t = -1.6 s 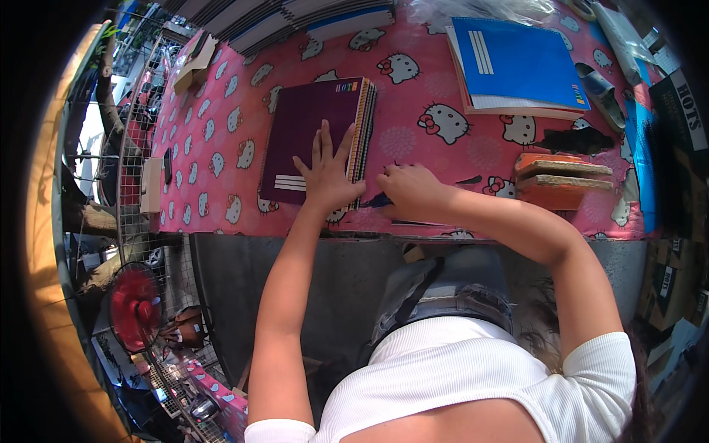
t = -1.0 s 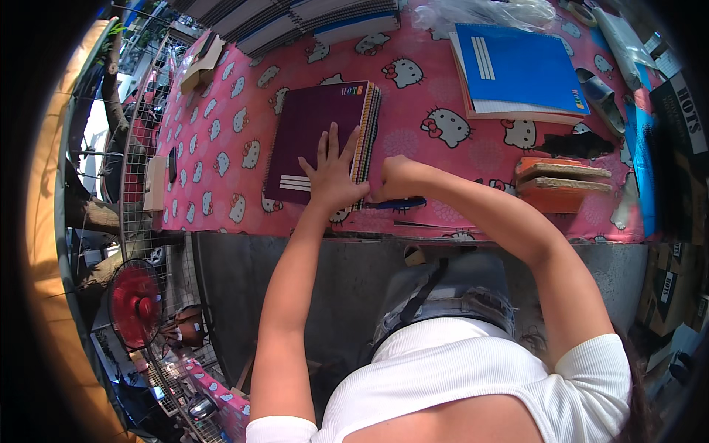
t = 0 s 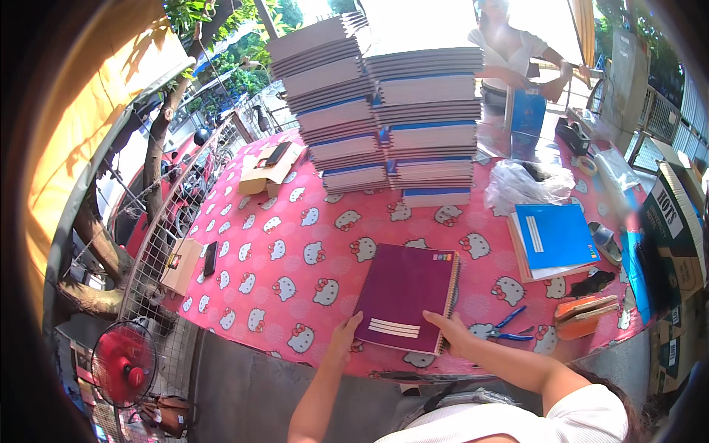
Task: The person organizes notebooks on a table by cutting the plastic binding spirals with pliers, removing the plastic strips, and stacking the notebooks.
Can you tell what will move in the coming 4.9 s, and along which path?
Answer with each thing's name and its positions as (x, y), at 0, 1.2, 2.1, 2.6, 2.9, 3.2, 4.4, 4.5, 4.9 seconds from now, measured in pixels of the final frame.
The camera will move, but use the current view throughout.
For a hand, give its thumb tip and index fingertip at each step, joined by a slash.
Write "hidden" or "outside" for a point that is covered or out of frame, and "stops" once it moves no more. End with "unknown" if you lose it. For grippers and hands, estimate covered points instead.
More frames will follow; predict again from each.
stack of spiral notebooks with purple and blue outer covers: (407, 297) (403, 303) (358, 224) stops
blue-handled pliers: (505, 328) (505, 328) (505, 328) (505, 328) (525, 307) (593, 301) stops
light blue notebook: (555, 236) (555, 236) (555, 236) (555, 236) (559, 231) (572, 229) (604, 308) (599, 299) (610, 292)
left hand: (357, 314)/(359, 321) (364, 324)/(365, 309) (342, 219)/(324, 194) (520, 332)/(516, 308) (514, 324)/(505, 303) (519, 251)/(510, 256) (574, 314)/(566, 287) (578, 301)/(566, 276) (617, 311)/(620, 288)
right hand: (425, 310)/(434, 313) (406, 314)/(416, 290) (485, 275)/(486, 256) (527, 275)/(517, 268) (525, 273)/(512, 266) (540, 252)/(532, 248) (613, 300)/(616, 295) (598, 312)/(604, 300) (624, 259)/(630, 249)

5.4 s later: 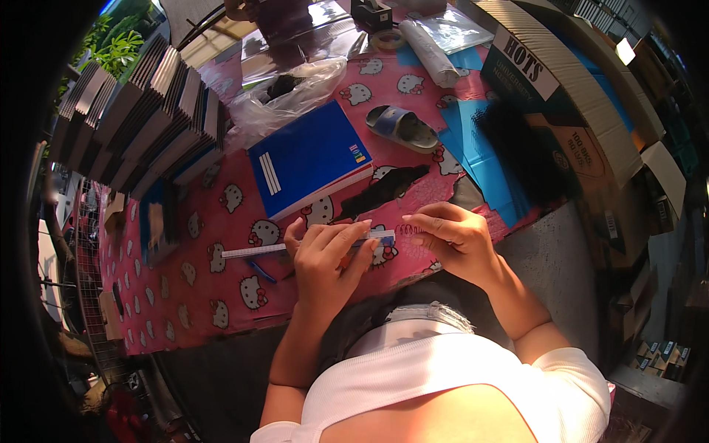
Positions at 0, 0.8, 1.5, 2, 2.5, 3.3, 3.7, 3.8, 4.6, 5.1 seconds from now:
light blue notebook: (305, 247) (302, 249) (307, 253) (301, 254) (299, 254) (311, 250) (303, 244) (305, 250) (327, 240) (325, 236)
blue and gray slide sandal: (402, 128) (402, 128) (402, 128) (402, 128) (440, 154) (386, 200) (382, 205) (392, 169) (309, 204) (304, 194)
black spiral binding coil: (421, 230) (436, 237) (456, 248) (439, 249) (410, 245) (416, 239) (397, 248) (397, 239) (350, 232) (329, 227)
left hand: (371, 240)/(366, 228) (379, 247)/(369, 235) (375, 253)/(366, 241) (373, 256)/(365, 242) (367, 258)/(350, 244) (355, 256)/(337, 239) (324, 249)/(300, 238) (324, 250)/(299, 240) (290, 246)/(256, 237) (257, 248)/(234, 231)
right hand: (415, 238)/(408, 220) (411, 238)/(401, 229) (417, 254)/(397, 232) (395, 246)/(391, 233) (414, 186)/(405, 151) (401, 206)/(382, 173) (382, 217)/(357, 188) (376, 212)/(354, 179) (335, 204)/(306, 184) (336, 189)/(313, 170)

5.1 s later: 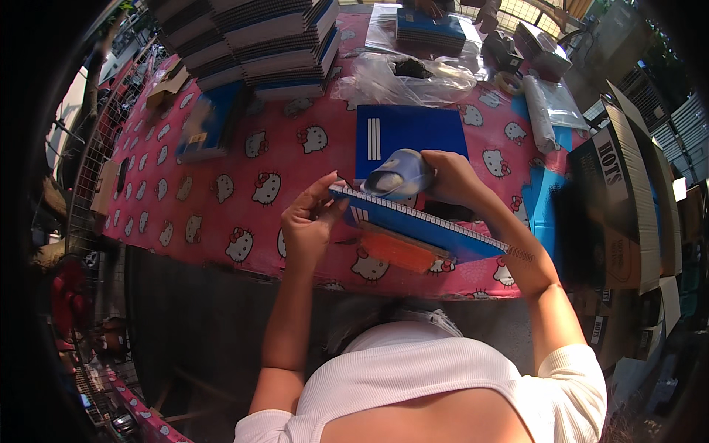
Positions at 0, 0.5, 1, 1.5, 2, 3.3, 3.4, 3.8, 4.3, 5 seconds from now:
blue-handled pliers: (331, 230) (331, 230) (349, 237) (371, 244) (398, 253) (497, 256) stops
light blue notebook: (417, 225) (410, 224) (449, 225) (417, 227) (449, 223) (286, 203) stops
dark blue notebook: (410, 137) (410, 137) (410, 137) (410, 137) (410, 137) (415, 145) (416, 146) (431, 142) (465, 156) (395, 224)
blue and gray slide sandal: (399, 176) (521, 201) stops
black spiral binding coil: (432, 219) (415, 209) (446, 216) (419, 216) (450, 213) hidden hidden hidden hidden hidden
left hand: (347, 203)/(332, 174) (338, 201)/(335, 176) (340, 197)/(338, 173) (342, 192)/(339, 182) (388, 210)/(387, 196) (230, 224)/(224, 229) (234, 211)/(219, 213) (379, 178)/(368, 169) (370, 156)/(345, 141) (347, 226)/(332, 188)
right hand: (432, 188)/(419, 160) (491, 205)/(506, 182) (348, 219)/(361, 202) (307, 223)/(316, 203) (394, 260)/(416, 231) (457, 150)/(471, 151) (446, 159)/(457, 159) (466, 154)/(477, 152) (494, 192)/(506, 177) (420, 265)/(450, 236)

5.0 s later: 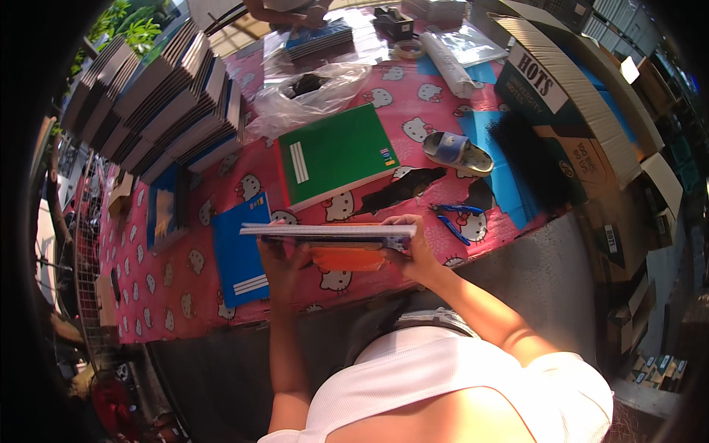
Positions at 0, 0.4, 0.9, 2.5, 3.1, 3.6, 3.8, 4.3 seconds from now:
dark blue notebook: (329, 233) (346, 211) (334, 219) (322, 231) (326, 227) (321, 228) (316, 233) (321, 238)
black spiral binding coil: hidden hidden hidden (449, 231) (447, 224) (419, 224) (409, 226) (422, 231)
left hand: (300, 251)/(275, 223) (386, 238)/(361, 188) (399, 218)/(397, 202) (399, 229)/(393, 219) (398, 224)/(389, 212) (391, 232)/(388, 218) (386, 236)/(384, 222) (395, 235)/(385, 222)
right hand: (378, 258)/(395, 219) (501, 137)/(513, 134) (489, 141)/(487, 135) (428, 216)/(417, 211) (426, 228)/(421, 212) (413, 231)/(417, 211) (408, 232)/(408, 217) (482, 191)/(491, 189)

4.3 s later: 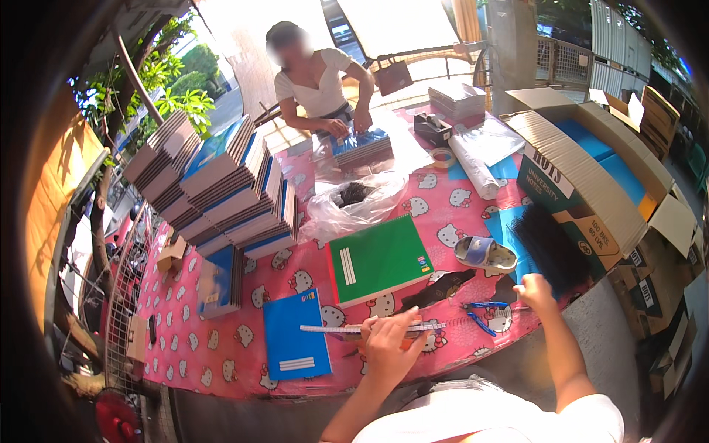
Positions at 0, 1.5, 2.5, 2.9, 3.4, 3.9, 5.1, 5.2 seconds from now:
blue-handled pliers: (480, 313) (480, 313) (480, 313) (480, 313) (480, 313) (480, 358) (484, 314) (489, 317)
dark blue notebook: (366, 330) (379, 323) (378, 328) (378, 325) (381, 328) (402, 312) (255, 357) (246, 357)
blue and gray slide sandal: (485, 254) (407, 296) (366, 265) (345, 277) (462, 248) stops
black spiral binding coil: (449, 326) (434, 321) (397, 315) (385, 313) (385, 316) (405, 295) (260, 360) (250, 355)
left hand: (427, 329)/(419, 319) (378, 325)/(360, 316) (342, 324)/(319, 315) (324, 322)/(308, 309) (321, 324)/(316, 313) (368, 313)/(356, 307) (161, 378)/(163, 363) (182, 324)/(189, 319)
right hand: (510, 284)/(518, 281) (435, 296)/(416, 279) (374, 297)/(356, 281) (364, 300)/(353, 287) (471, 289)/(480, 263) (468, 368)/(472, 338) (467, 311)/(473, 297) (441, 279)/(451, 266)

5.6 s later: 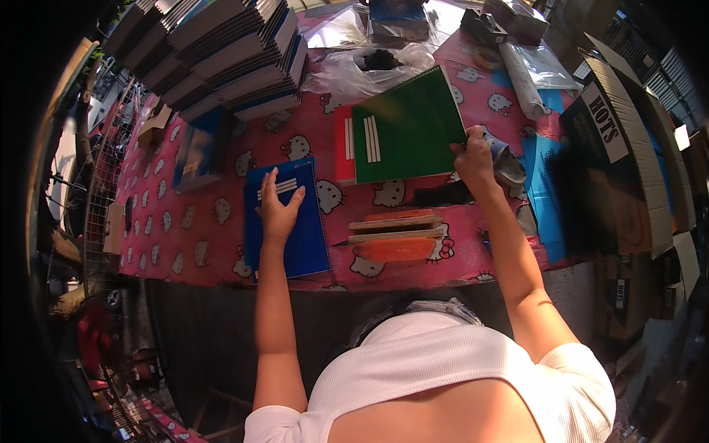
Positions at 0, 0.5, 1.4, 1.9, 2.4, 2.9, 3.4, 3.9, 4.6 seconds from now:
green notebook: (408, 128) (394, 209) (387, 221) (383, 223) (379, 228) (389, 241) (388, 234) (386, 225) (391, 222)
blue and gray slide sandal: (505, 164) (505, 164) (505, 164) (505, 164) (505, 164) (485, 149) (526, 197) (459, 192) (416, 185)
black spiral binding coil: hidden hidden (498, 227) (511, 237) (480, 237) (493, 242) (493, 233) (478, 227) (463, 215)
left hand: (303, 186)/(275, 168) (341, 216)/(291, 172) (453, 234)/(453, 216) (450, 237)/(448, 220) (445, 237)/(445, 225) (451, 253)/(444, 236) (452, 239)/(436, 234) (422, 231)/(399, 217) (391, 226)/(371, 204)
right hand: (452, 146)/(465, 140) (446, 232)/(443, 210) (486, 228)/(483, 213) (483, 235)/(476, 220) (475, 236)/(481, 225) (494, 172)/(507, 154) (507, 214)/(491, 184) (472, 204)/(457, 176) (439, 205)/(424, 174)

